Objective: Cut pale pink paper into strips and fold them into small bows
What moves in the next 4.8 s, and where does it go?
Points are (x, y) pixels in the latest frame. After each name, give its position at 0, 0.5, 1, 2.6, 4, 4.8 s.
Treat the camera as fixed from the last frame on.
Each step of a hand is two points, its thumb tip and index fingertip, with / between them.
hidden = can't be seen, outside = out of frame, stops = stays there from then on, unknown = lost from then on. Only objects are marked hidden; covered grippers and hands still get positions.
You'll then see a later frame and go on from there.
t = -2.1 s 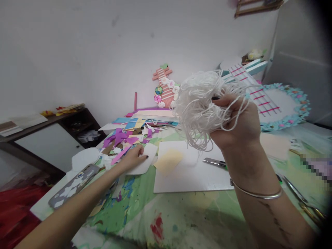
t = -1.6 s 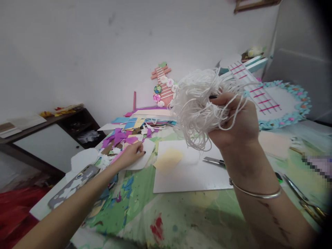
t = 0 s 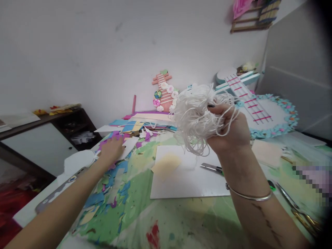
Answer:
bundle of white string: (198, 116) (181, 125) (165, 104) (122, 121) (121, 140) (122, 143)
green utility knife: (219, 170) (219, 170) (219, 170) (219, 170) (219, 170) (233, 176)
right hand: (210, 103)/(203, 104) (189, 117)/(182, 116) (212, 117)/(214, 116) (192, 131)/(190, 133) (178, 150)/(175, 147) (239, 183)/(231, 175)

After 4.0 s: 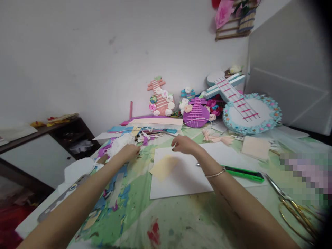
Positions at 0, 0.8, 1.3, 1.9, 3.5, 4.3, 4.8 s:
green utility knife: (240, 174) (222, 169) (228, 169) (226, 164) (236, 169) stops
stack of pale pink paper squares: (256, 148) (256, 148) (256, 148) (256, 148) (257, 149) (264, 135) (187, 156)
left hand: (137, 152)/(137, 155) (168, 175)/(163, 167) (168, 166)/(162, 160) (190, 170)/(191, 159) (188, 171)/(190, 159) (187, 171)/(189, 159) (183, 159)/(181, 148)
right hand: (174, 151)/(172, 148) (232, 177)/(225, 171) (236, 176)/(235, 173) (218, 158)/(220, 162) (258, 150)/(255, 141) (262, 131)/(260, 133) (192, 156)/(190, 151)

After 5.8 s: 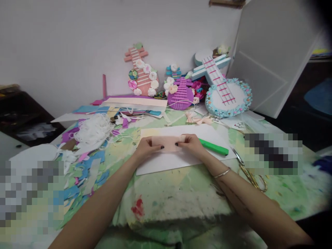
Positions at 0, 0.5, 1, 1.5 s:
left hand: (163, 147)/(160, 146) (166, 148)/(164, 149) (169, 150)/(167, 152) (166, 146)/(164, 151)
right hand: (176, 145)/(178, 145) (175, 150)/(173, 146) (173, 152)/(170, 149) (174, 148)/(173, 147)

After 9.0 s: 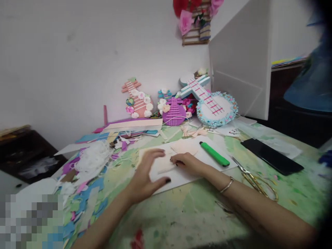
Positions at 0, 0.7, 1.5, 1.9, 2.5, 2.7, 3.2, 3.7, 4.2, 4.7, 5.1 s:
single pale pink paper sheet: (165, 164) (166, 164) (167, 167) (167, 169) (166, 169) (166, 169) (168, 170) (168, 171) stops
left hand: (171, 178)/(169, 157) (161, 171)/(166, 170) (164, 176)/(167, 174) (163, 174)/(167, 174) (162, 175)/(164, 175) (159, 176)/(163, 176) (161, 174)/(167, 175) (164, 173)/(167, 173) stops
right hand: (179, 165)/(174, 168) (178, 167)/(171, 170) (178, 168)/(172, 175) (173, 172)/(170, 168) (174, 170)/(170, 173) (175, 171)/(171, 172) (175, 171)/(167, 169) (173, 173)/(167, 168) (173, 173)/(167, 169) (173, 173)/(167, 170) (174, 173)/(170, 173)

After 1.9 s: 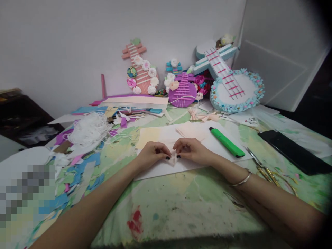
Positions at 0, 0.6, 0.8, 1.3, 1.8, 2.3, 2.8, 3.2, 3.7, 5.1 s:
left hand: (167, 156)/(171, 156) (166, 157)/(168, 158) (163, 158)/(167, 158) (165, 156)/(171, 158) (168, 156)/(172, 155) (169, 156)/(173, 155) (169, 156)/(172, 156) (169, 156)/(172, 156) (170, 155)/(172, 157) (169, 170)/(177, 164)
right hand: (178, 155)/(175, 151) (180, 154)/(175, 156) (180, 155)/(176, 155) (180, 154)/(172, 151) (178, 156)/(171, 151) (178, 156)/(172, 152) (178, 156)/(172, 153) (178, 156)/(175, 156) (178, 156)/(173, 158) (178, 155)/(173, 152)

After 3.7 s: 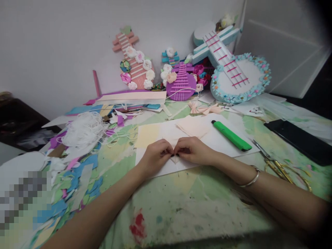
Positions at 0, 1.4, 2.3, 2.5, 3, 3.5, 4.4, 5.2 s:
single pale pink paper sheet: (174, 154) (170, 145) (170, 146) (170, 146) (171, 145) (172, 145) (173, 144) (170, 149)
left hand: (171, 153)/(174, 155) (171, 169)/(179, 162) (176, 177)/(179, 162) (176, 177)/(180, 164) (175, 177)/(179, 164) (175, 178)/(179, 165) (175, 178)/(181, 164) (163, 155)/(167, 153)
right hand: (180, 154)/(174, 156) (180, 153)/(175, 149) (179, 153)/(175, 150) (179, 152)/(175, 150) (183, 148)/(180, 144) (184, 151)/(184, 151) (190, 147)/(186, 146) unknown

